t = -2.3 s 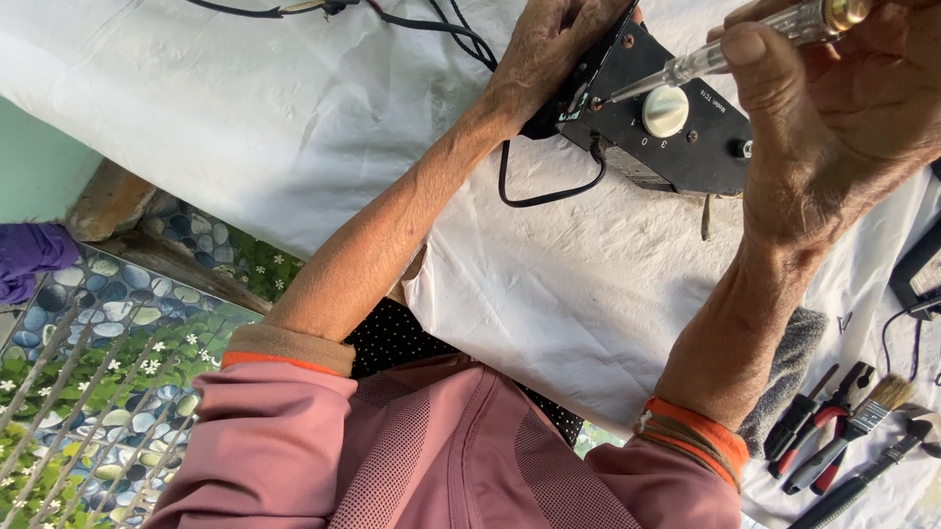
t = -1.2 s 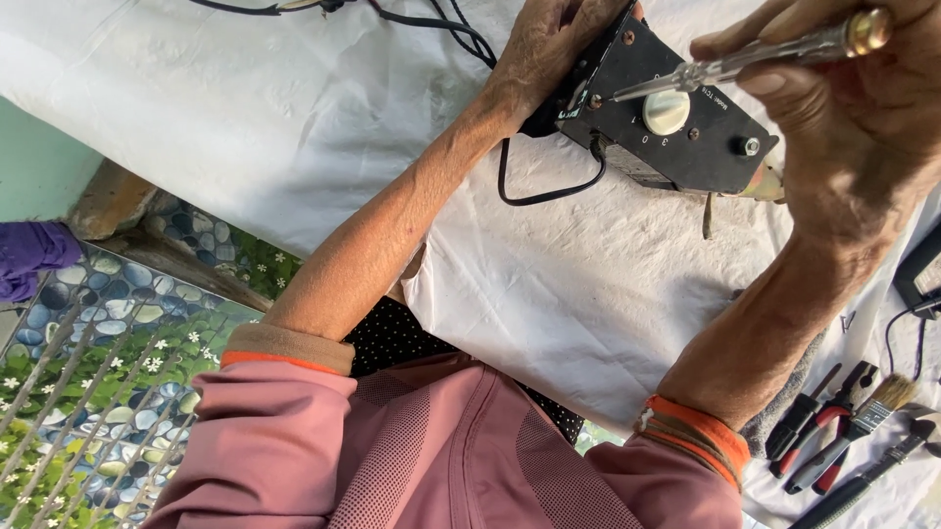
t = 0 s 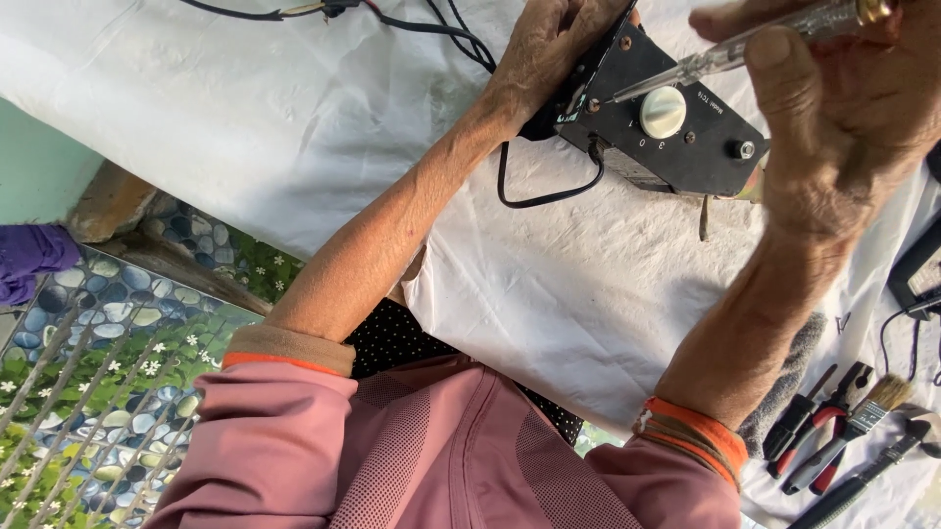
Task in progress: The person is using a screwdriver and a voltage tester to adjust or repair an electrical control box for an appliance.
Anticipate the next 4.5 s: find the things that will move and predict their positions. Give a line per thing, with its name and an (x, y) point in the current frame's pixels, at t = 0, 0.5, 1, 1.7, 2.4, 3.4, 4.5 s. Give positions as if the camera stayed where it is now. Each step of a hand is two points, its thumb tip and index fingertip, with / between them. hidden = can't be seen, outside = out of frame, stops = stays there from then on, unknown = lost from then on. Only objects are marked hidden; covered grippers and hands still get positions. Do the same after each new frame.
clear voltage tester screwdriver: (728, 54) (665, 88) (643, 92) (713, 65) (725, 71) (722, 68) (713, 65)
black control box with white dial: (654, 115) (629, 113) (633, 120) (636, 119) (653, 117) stops
left hand: (611, 15)/(622, 46) (621, 9)/(635, 2) (614, 8)/outside (612, 5)/(632, 1) (610, 11)/(624, 21) (610, 12)/(621, 39) (608, 18)/(617, 43)
right hand: (750, 41)/outside outside (805, 0)/(787, 48) outside (721, 67)/(777, 24) (707, 59)/outside (719, 72)/outside

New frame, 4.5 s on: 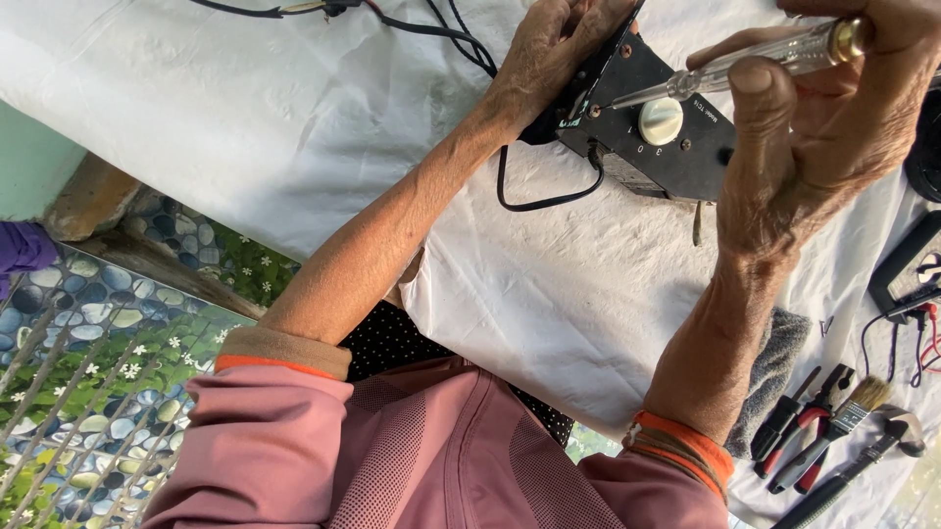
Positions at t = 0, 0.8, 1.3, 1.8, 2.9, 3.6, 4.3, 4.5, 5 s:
left hand: (616, 23)/(621, 48) (620, 21)/(627, 47) (620, 17)/(633, 21) (621, 18)/(632, 22) (623, 19)/(631, 48) stops
right hand: (728, 79)/outside (748, 81)/(806, 12) (758, 51)/outside (755, 48)/outside (746, 97)/(816, 30) (745, 65)/(820, 21) (767, 53)/(843, 26) (755, 70)/(826, 21) (741, 66)/(835, 18)

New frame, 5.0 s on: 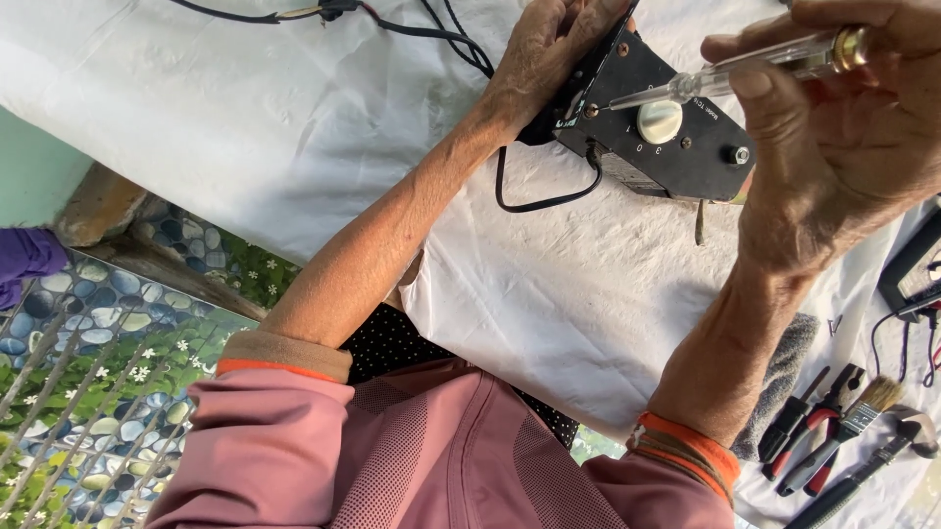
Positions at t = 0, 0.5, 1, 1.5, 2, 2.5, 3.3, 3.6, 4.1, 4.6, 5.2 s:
clear voltage tester screwdriver: (720, 78) (734, 86) (831, 123) (834, 134) (822, 143) (812, 149) (807, 148) (786, 163) (822, 136) (812, 121) (829, 130)
left hand: (611, 20)/(625, 48) (609, 21)/(624, 51) (626, 7)/(635, 35) (623, 14)/(637, 31) (625, 15)/(634, 44) (626, 23)/(635, 50) (618, 29)/(631, 51) (615, 28)/(631, 47) (619, 31)/(632, 51) (620, 11)/(628, 16) (621, 11)/(629, 22)
right hand: (731, 62)/(826, 9) (776, 75)/(845, 16) (853, 87)/outside (854, 104)/outside (824, 125)/(923, 119) (802, 123)/(885, 126) (808, 130)/(908, 130) (768, 145)/(848, 148) (847, 104)/outside (802, 106)/(915, 59) (795, 113)/(930, 73)

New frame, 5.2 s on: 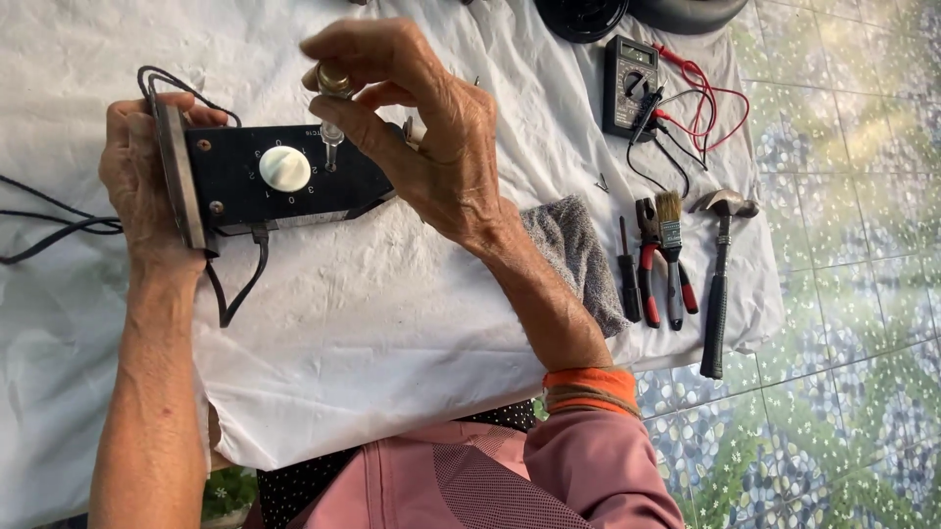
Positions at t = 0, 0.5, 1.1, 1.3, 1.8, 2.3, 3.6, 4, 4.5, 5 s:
clear voltage tester screwdriver: (332, 121) (324, 107) (327, 106) (330, 111) (301, 64) (323, 83) (401, 48) (384, 54) (330, 101) (325, 100)
black control box with white dial: (284, 176) (282, 178) (270, 170) (270, 169) (269, 160) (279, 169) (291, 172) (284, 166) stops
left hand: (141, 129)/(188, 113) (157, 127)/(189, 114) (199, 140)/(199, 100) (198, 134)/(200, 99) (171, 107)/(195, 98) (195, 127)/(195, 103) (143, 115)/(182, 105) (137, 114)/(171, 102) (129, 128)/(169, 108) (130, 129)/(167, 106)
right hand: (314, 118)/(319, 48) (306, 128)/(299, 79) (304, 137)/(296, 86) (312, 142)/(298, 92) (283, 95)/(274, 53) (299, 112)/(282, 49) (395, 56)/outside (389, 36)/outside (325, 85)/(333, 40) (323, 86)/(331, 30)

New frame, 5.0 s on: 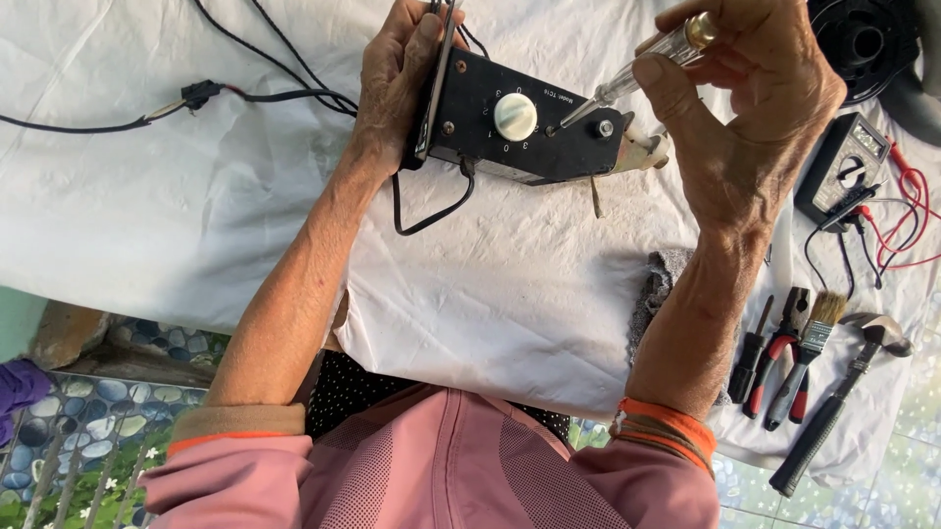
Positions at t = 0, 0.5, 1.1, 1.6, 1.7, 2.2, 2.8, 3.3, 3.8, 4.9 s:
left hand: (435, 37)/(458, 29) (437, 38)/(456, 50) (430, 43)/(459, 62) (432, 41)/(460, 58) (433, 40)/(457, 55) (433, 40)/(457, 47) (432, 42)/(455, 55) (441, 34)/(461, 38) (431, 19)/(450, 25) (438, 30)/(463, 42)
right hand: (628, 66)/(686, 20) (633, 57)/(716, 3) (633, 69)/(676, 25) (613, 54)/(700, 26) (620, 54)/(693, 28) (632, 58)/(721, 25) (660, 69)/(682, 26) (618, 69)/(646, 57) (633, 40)/(681, 25) (634, 64)/(679, 16)

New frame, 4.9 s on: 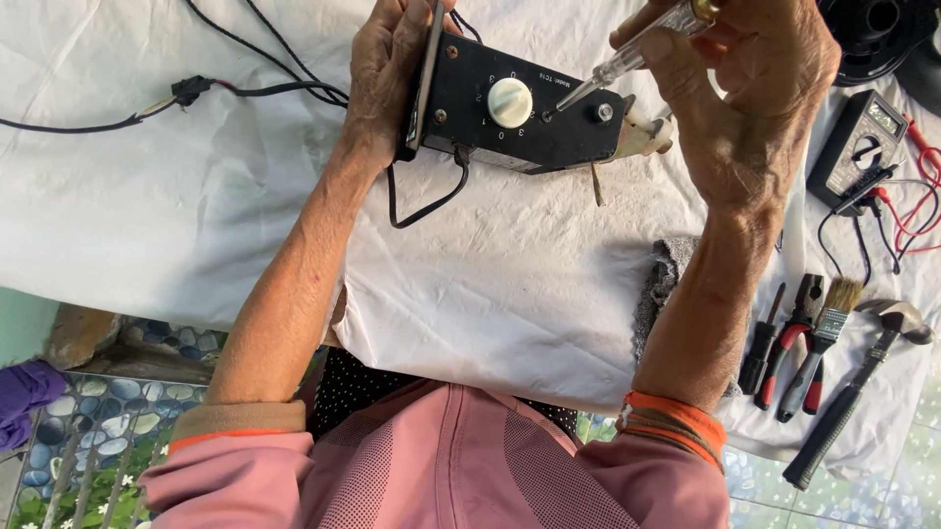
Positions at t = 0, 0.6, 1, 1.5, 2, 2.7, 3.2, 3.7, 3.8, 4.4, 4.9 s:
clear voltage tester screwdriver: (629, 57) (620, 64) (631, 59) (620, 60) (629, 56) (612, 68) (621, 61) (631, 55) (633, 54) (622, 65) (628, 63)
left hand: (422, 21)/(452, 32) (419, 22)/(449, 39) (421, 20)/(451, 36) (418, 24)/(449, 37) (418, 21)/(449, 35) (415, 38)/(449, 43) (439, 39)/(457, 30) (429, 15)/(458, 12) (435, 14)/(459, 10) (430, 15)/(452, 28) (429, 30)/(452, 43)
right hand: (631, 49)/outside (611, 49)/(686, 0) (644, 59)/outside (622, 32)/outside (645, 43)/outside (629, 26)/(666, 50) unknown

